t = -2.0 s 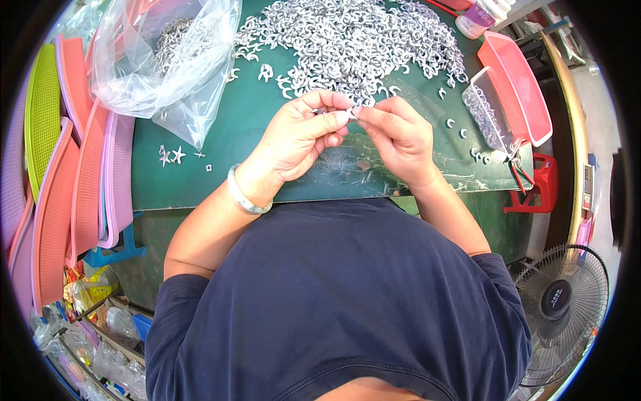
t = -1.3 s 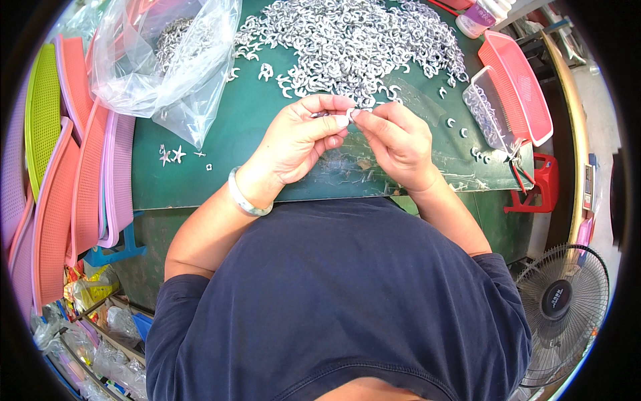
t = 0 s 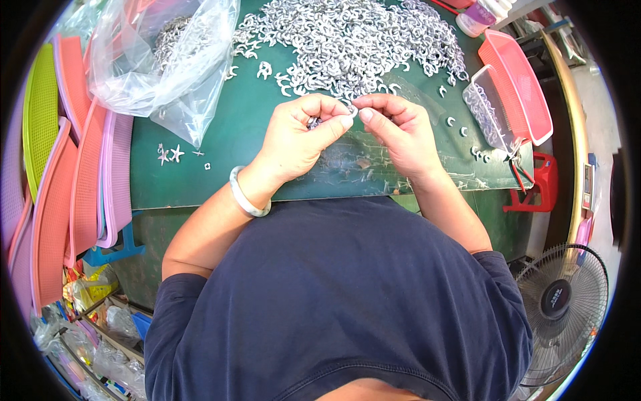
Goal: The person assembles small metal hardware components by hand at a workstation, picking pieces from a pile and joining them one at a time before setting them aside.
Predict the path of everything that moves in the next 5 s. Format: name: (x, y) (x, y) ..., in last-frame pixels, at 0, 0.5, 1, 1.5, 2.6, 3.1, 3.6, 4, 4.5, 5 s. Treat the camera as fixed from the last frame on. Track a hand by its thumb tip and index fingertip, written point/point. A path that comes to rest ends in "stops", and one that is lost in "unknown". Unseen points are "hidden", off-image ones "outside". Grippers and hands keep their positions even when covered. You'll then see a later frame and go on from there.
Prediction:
silver crescent metal piece: (353, 110) (354, 115) (355, 116) (354, 118) (352, 116) (351, 115) (347, 118) (346, 127) stops
handful of silver crescent pieces: (314, 122) (318, 131) (320, 133) (319, 135) (319, 135) (313, 125) stops
small bunch of silver crescent pieces: hidden (391, 125) (393, 127) hidden hidden hidden (382, 128) (381, 131) (380, 136) (378, 137)
left hand: (347, 120)/(347, 118) (349, 128)/(349, 121) (347, 129)/(349, 124) (346, 129)/(347, 125) (344, 129)/(346, 124) (345, 122)/(347, 121) (338, 111)/(341, 118) (342, 118)/(342, 125) (339, 127)/(337, 135) (338, 124)/(342, 128)
right hand: (362, 115)/(354, 106) (362, 123)/(355, 111) (363, 124)/(356, 114) (362, 121)/(355, 116) (361, 117)/(353, 113) (358, 119)/(352, 112) (354, 124)/(350, 122) (355, 129)/(349, 127) (352, 137)/(350, 133) (350, 138)/(348, 134)

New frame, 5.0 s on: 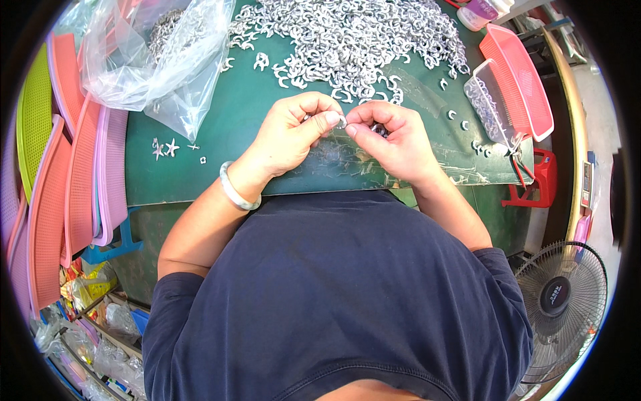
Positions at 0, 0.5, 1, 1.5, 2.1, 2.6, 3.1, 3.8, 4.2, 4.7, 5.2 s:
silver crescent metal piece: (343, 121) (346, 117) (358, 110) hidden hidden hidden hidden hidden hidden hidden hidden
handful of silver crescent pieces: (306, 118) (313, 123) (319, 127) (324, 131) (325, 131) (318, 130) (129, 29) hidden hidden hidden hidden
small bunch of silver crescent pieces: (379, 129) (379, 130) (391, 126) (373, 117) (350, 107) hidden hidden hidden hidden hidden hidden
left hand: (338, 116)/(341, 120) (342, 112)/(346, 115) (341, 111)/(349, 114) (330, 106)/(348, 111) (306, 95)/(338, 100) (303, 96)/(328, 96) (125, 14)/(137, 6) (282, 98)/(290, 80) (273, 69)/(268, 49) (296, 115)/(303, 99) (300, 117)/(303, 104)
right hand: (350, 130)/(348, 126) (348, 128)/(351, 121) (369, 118)/(371, 112) (492, 89)/(488, 88) (386, 65)/(341, 79) (342, 104)/(304, 120) (349, 65)/(340, 45) (324, 114)/(312, 98) (326, 95)/(308, 79) (327, 109)/(327, 101) (329, 110)/(324, 101)

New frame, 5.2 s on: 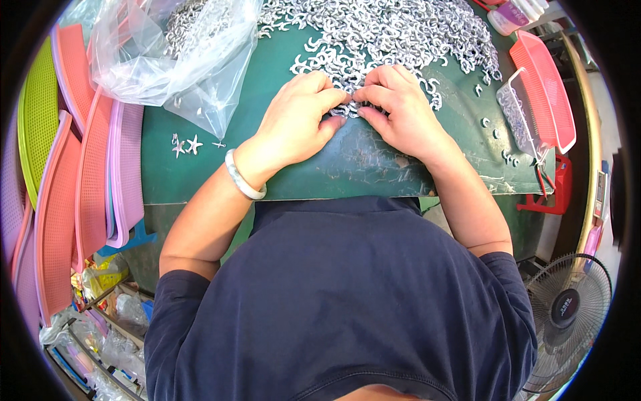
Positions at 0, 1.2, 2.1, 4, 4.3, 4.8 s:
handful of silver crescent pieces: hidden hidden (312, 95) hidden (317, 112) (306, 109)
silver crescent metal piece: hidden hidden hidden (345, 114) (346, 106) (319, 95)
left hand: (335, 116)/(340, 103) (345, 105)/(345, 98) (330, 103)/(336, 92) (336, 120)/(341, 109) (344, 115)/(341, 108) (316, 92)/(321, 89)
right hand: (366, 110)/(362, 101) (363, 106)/(362, 99) (360, 112)/(357, 106) (357, 114)/(354, 107) (358, 113)/(359, 109) (354, 134)/(357, 120)

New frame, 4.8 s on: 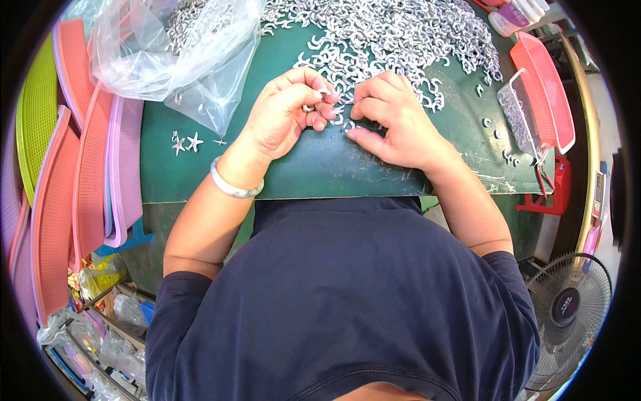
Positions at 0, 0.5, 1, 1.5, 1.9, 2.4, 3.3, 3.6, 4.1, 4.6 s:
handful of silver crescent pieces: (309, 106) (309, 111) (308, 115) (315, 110) (314, 119) (309, 130) (299, 148) (295, 157) (298, 149) (301, 142)
silver crescent metal piece: (359, 133) (359, 133) (359, 133) (359, 133) (360, 133) (355, 136) (344, 135) (343, 131) (326, 129) hidden
left hand: (320, 89)/(325, 87) (342, 121)/(345, 117) (320, 85)/(328, 97) (347, 114)/(347, 109) (327, 93)/(333, 101) (327, 112)/(327, 113) (304, 132)/(303, 136) (298, 141)/(293, 142) (324, 128)/(326, 124) (302, 130)/(311, 119)
right hand: (357, 132)/(361, 118) (356, 119)/(358, 115) (355, 134)/(355, 120) (360, 108)/(362, 108) (366, 134)/(362, 120) (367, 135)/(361, 125) (360, 136)/(354, 126) (353, 131)/(353, 126) (349, 115)/(344, 107) (351, 128)/(348, 116)

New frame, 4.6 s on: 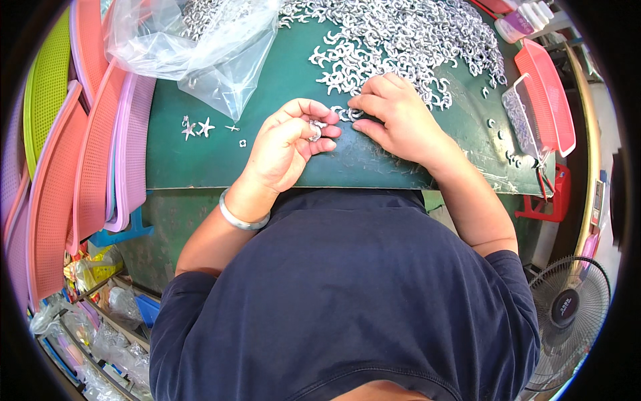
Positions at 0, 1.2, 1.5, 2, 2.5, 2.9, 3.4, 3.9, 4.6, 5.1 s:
handful of silver crescent pieces: (314, 131) (308, 132) (307, 133) (304, 130) (301, 128) (304, 122) (302, 136) (303, 126) (319, 130) hidden
left hand: (316, 120)/(325, 109) (333, 119)/(333, 117) (312, 110)/(311, 111) (329, 117)/(326, 117) (317, 117)/(317, 104) (333, 120)/(327, 119) (312, 114)/(320, 108) (332, 126)/(333, 120) (351, 134)/(346, 127) (338, 92)/(341, 95)
right hand: (362, 121)/(360, 109) (350, 119)/(346, 110) (350, 120)/(350, 110) (346, 110)/(342, 107) (346, 107)/(340, 107) (353, 98)/(344, 88) (346, 128)/(353, 113) (354, 132)/(361, 124) (373, 117)/(373, 100) (373, 109)/(370, 99)

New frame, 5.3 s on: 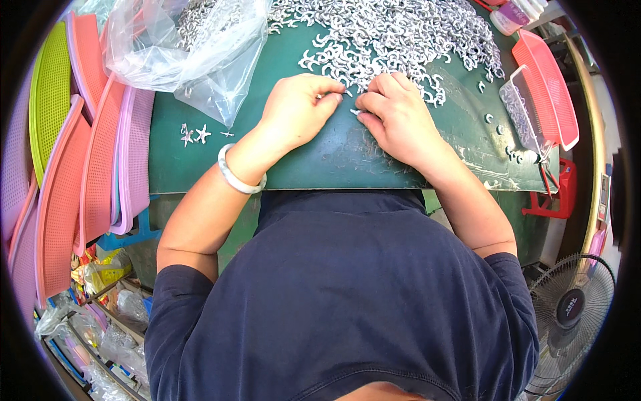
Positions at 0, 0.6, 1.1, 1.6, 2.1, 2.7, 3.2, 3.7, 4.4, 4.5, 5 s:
handful of silver crescent pieces: hidden hidden hidden hidden (336, 129) hidden hidden hidden (355, 96) (354, 96) (350, 96)
silver crescent metal piece: (356, 112) (359, 122) (359, 118) (361, 118) (372, 108) hidden hidden hidden hidden hidden hidden
silver crescent metal piece: (348, 93) (343, 105) (342, 121) (348, 123) hidden hidden hidden hidden hidden hidden hidden
left hand: (339, 100)/(341, 90) (338, 107)/(332, 98) (333, 115)/(330, 107) (344, 129)/(337, 118) (346, 102)/(353, 103) (356, 107)/(361, 95) (362, 108)/(364, 103) (362, 109)/(363, 106) (381, 107)/(383, 103) (375, 113)/(378, 102) (375, 103)/(370, 109)
right hand: (365, 118)/(362, 105) (370, 123)/(368, 112) (368, 123)/(369, 117) (368, 124)/(367, 115) (380, 106)/(372, 107) (372, 123)/(388, 114) (386, 121)/(392, 119) (401, 113)/(405, 111) stops

